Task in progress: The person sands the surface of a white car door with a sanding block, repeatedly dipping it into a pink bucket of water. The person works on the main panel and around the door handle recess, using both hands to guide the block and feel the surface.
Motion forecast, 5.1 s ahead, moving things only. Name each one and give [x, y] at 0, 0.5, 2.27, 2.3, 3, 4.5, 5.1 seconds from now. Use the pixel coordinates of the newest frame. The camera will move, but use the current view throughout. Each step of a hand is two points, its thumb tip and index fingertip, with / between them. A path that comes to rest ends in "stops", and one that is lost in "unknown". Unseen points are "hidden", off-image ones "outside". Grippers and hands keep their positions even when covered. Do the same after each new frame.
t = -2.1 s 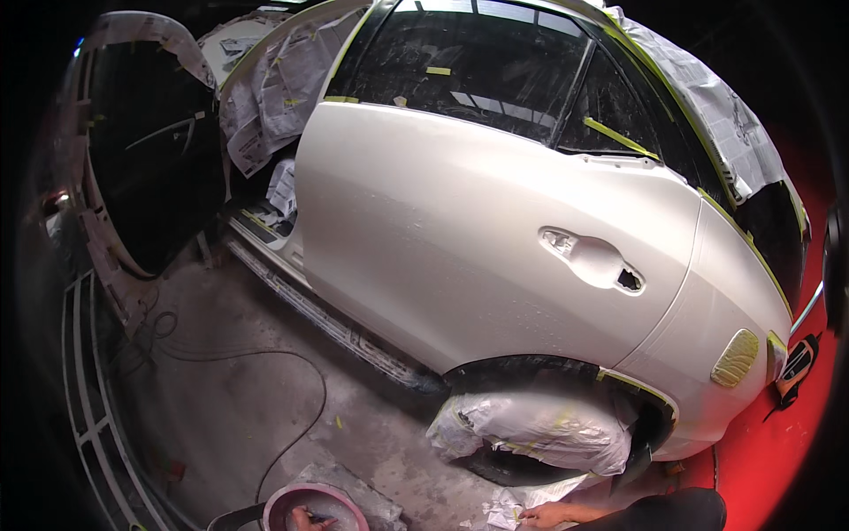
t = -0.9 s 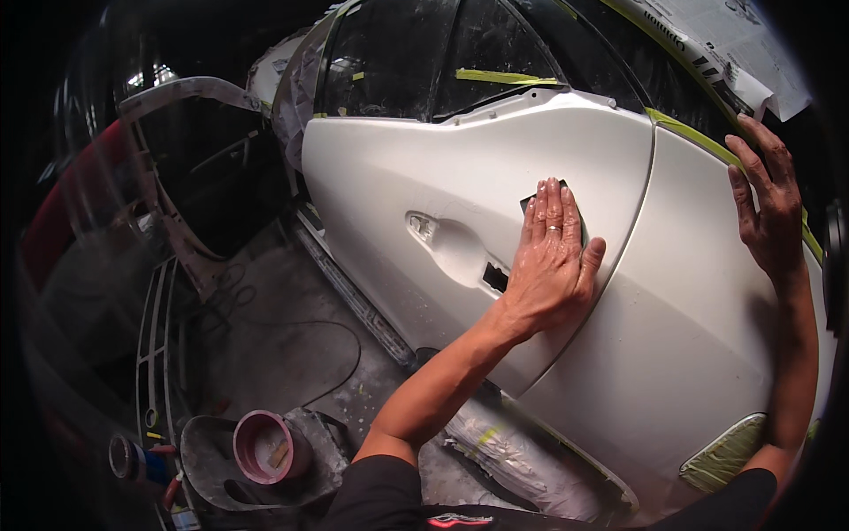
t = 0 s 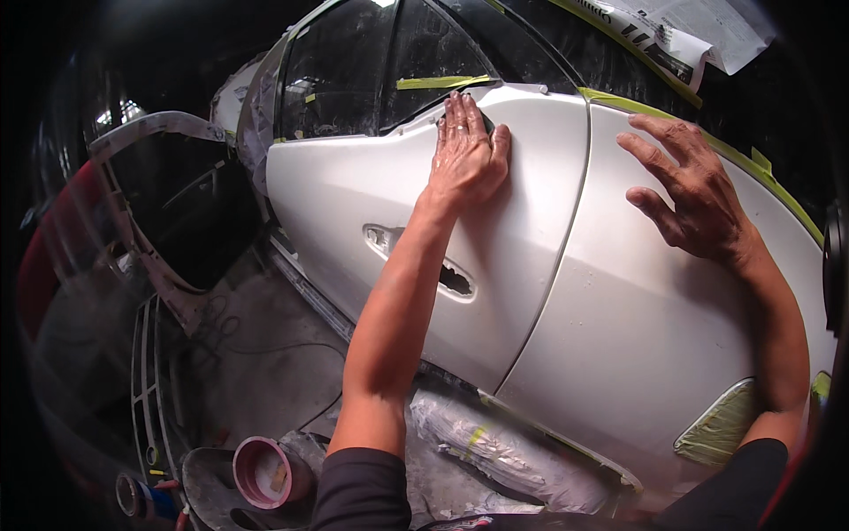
sanding block with dark sandpaper: [463, 122] [556, 175] [373, 214] [419, 215] [478, 233] [460, 305] [438, 315]
left hand: [503, 128]/[464, 103] [594, 217]/[575, 159] [419, 198]/[389, 195] [446, 206]/[412, 198] [528, 259]/[489, 211] [494, 307]/[455, 283] [469, 305]/[429, 297]
right hand: [630, 192]/[628, 138] [645, 186]/[646, 132] [650, 173]/[639, 115] [650, 174]/[640, 114] [637, 203]/[632, 144] [653, 205]/[637, 134] [645, 217]/[632, 141]

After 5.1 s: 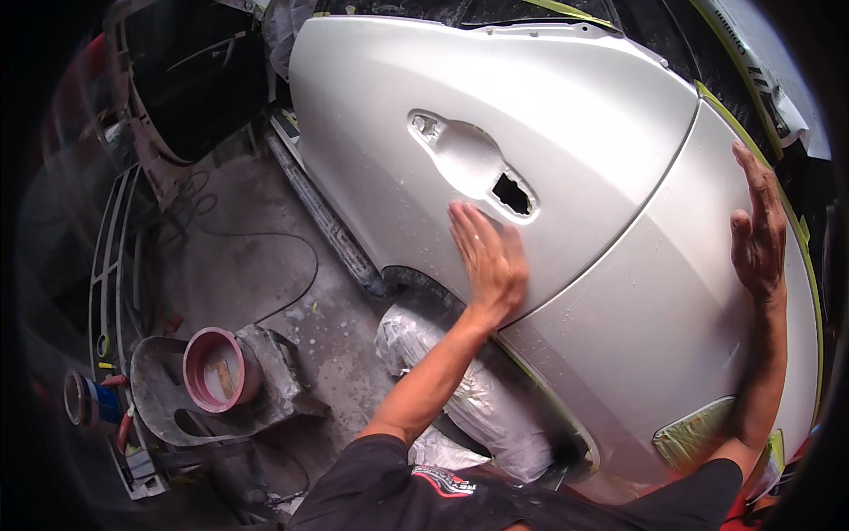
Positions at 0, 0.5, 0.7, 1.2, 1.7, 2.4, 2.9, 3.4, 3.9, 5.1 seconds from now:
sanding block with dark sandpaper: [472, 226] [400, 162] [532, 277] [532, 281] [484, 205] [619, 198] [603, 235] [583, 248] [578, 198] [541, 184]
left hand: [514, 226]/[464, 204] [417, 140]/[387, 145] [564, 287]/[526, 239] [554, 322]/[543, 274] [525, 229]/[480, 191] [647, 265]/[646, 190] [616, 305]/[623, 239] [615, 318]/[606, 245] [622, 253]/[594, 188] [586, 228]/[551, 171]
right hand: [731, 216]/[738, 147] [725, 224]/[728, 156] [753, 241]/[757, 162] [741, 225]/[740, 149] [746, 232]/[748, 152] [738, 240]/[743, 150] [745, 242]/[746, 152] [736, 244]/[737, 152] [735, 228]/[738, 140] [732, 218]/[738, 141]

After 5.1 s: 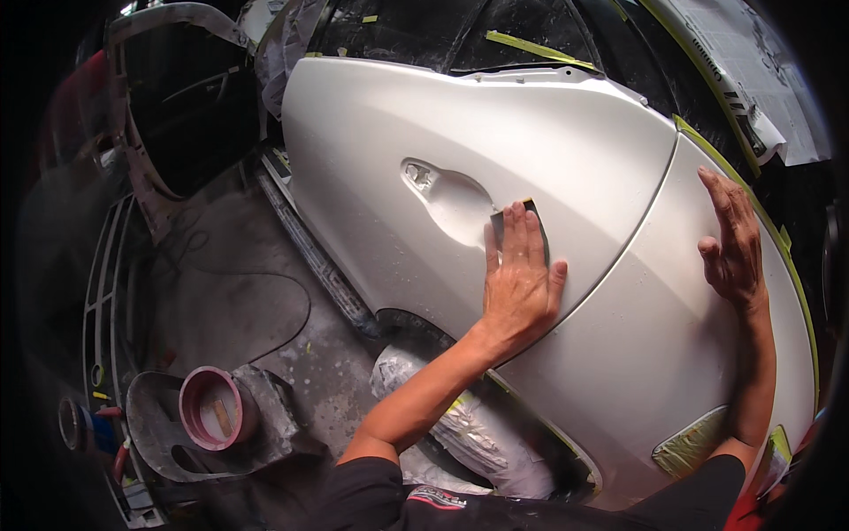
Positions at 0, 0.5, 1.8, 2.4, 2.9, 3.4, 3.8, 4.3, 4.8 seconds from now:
sanding block with dark sandpaper: [517, 227] [531, 259] [610, 228] [436, 246] [376, 335] [417, 278] [408, 274] [446, 359] [377, 347]
left hand: [562, 266]/[526, 214] [576, 281]/[529, 237] [635, 292]/[629, 222] [449, 220]/[410, 222] [346, 325]/[358, 316] [435, 274]/[404, 267] [417, 258]/[398, 260] [435, 362]/[445, 349] [376, 345]/[375, 336]
right hand: [700, 244]/[704, 170] [708, 250]/[707, 174] [713, 237]/[714, 161] [714, 241]/[710, 168] [720, 233]/[714, 167] [719, 236]/[717, 173] [726, 239]/[721, 182] [557, 326]/[574, 289] [385, 353]/[395, 348]

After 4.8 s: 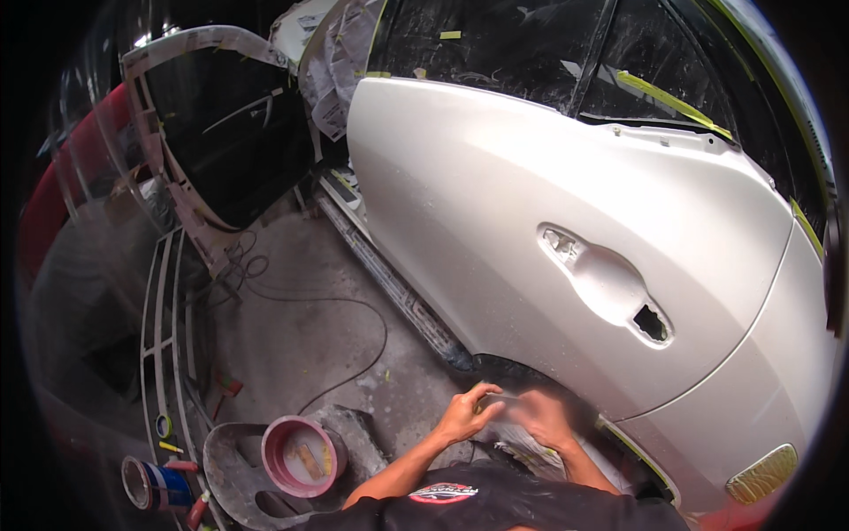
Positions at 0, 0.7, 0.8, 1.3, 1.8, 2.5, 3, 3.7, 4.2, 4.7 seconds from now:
sanding block with dark sandpaper: [501, 405] [486, 258] [499, 280] [596, 404] [605, 416] [596, 383] [619, 403] [615, 374] [624, 391] [618, 376]
left hand: [502, 404]/[497, 392] [462, 149]/[465, 109] [452, 155]/[457, 120] [466, 156]/[496, 142] [604, 176]/[643, 174] [637, 154]/[656, 156] [643, 150]/[663, 140] [640, 160]/[660, 148] [628, 179]/[667, 143] [631, 187]/[672, 152]
right hand: [511, 412]/[519, 404] [486, 292]/[491, 280] [492, 303]/[506, 281] [595, 390]/[609, 415] [609, 400]/[620, 431] [599, 368]/[610, 404] [619, 388]/[636, 420] [621, 363]/[651, 351] [630, 376]/[658, 368] [605, 333]/[635, 369]

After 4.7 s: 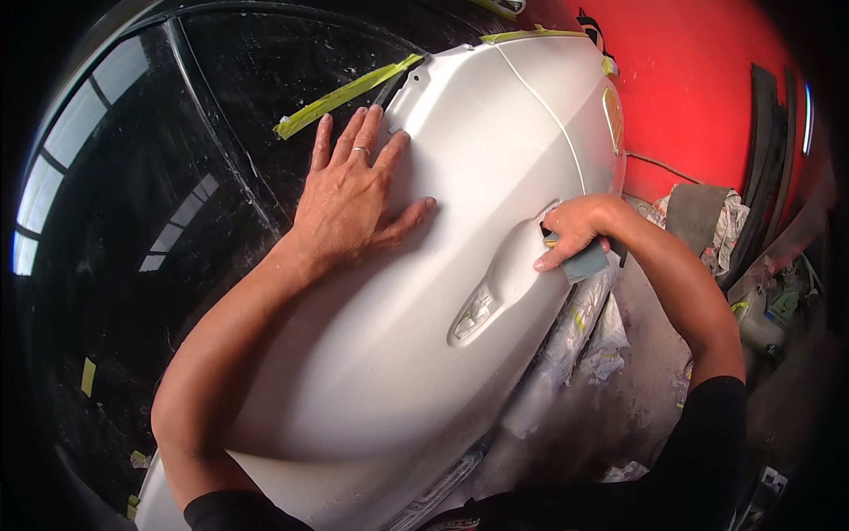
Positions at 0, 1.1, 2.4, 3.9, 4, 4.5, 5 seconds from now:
sanding block with dark sandpaper: [581, 259] [588, 269] [526, 343] [549, 296] [575, 264] [541, 313] [580, 267]
left hand: [422, 204]/[397, 134] [428, 212]/[405, 132] [375, 175]/[375, 151] [381, 153]/[376, 141] [388, 156]/[382, 141] [382, 157]/[377, 143] [389, 153]/[388, 139]
right hand: [546, 272]/[563, 246] [552, 288]/[572, 258] [493, 363]/[527, 337] [530, 311]/[551, 285] [554, 282]/[570, 260] [534, 305]/[557, 292] [565, 269]/[580, 264]

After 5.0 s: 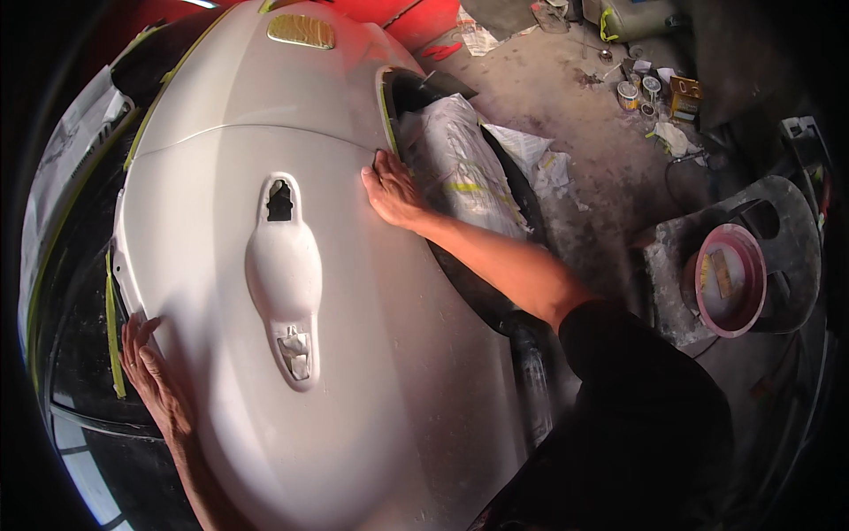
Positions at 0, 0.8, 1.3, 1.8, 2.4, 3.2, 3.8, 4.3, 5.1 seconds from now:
sanding block with dark sandpaper: [382, 170] [403, 238] [455, 325] [416, 250] [388, 198] [378, 203] [416, 389] [366, 268] [358, 307]
left hand: [145, 352]/[152, 325] [139, 354]/[144, 326] [142, 353]/[143, 323] [142, 351]/[145, 323] [143, 355]/[149, 326] [151, 344]/[155, 325] [156, 342]/[144, 317] [161, 337]/[145, 308] [167, 336]/[147, 305]
right hand: [367, 191]/[385, 165] [412, 290]/[418, 246] [437, 331]/[447, 294] [407, 287]/[422, 248] [373, 222]/[389, 193] [376, 243]/[375, 201] [419, 400]/[396, 355] [392, 324]/[367, 279] [390, 359]/[357, 319]

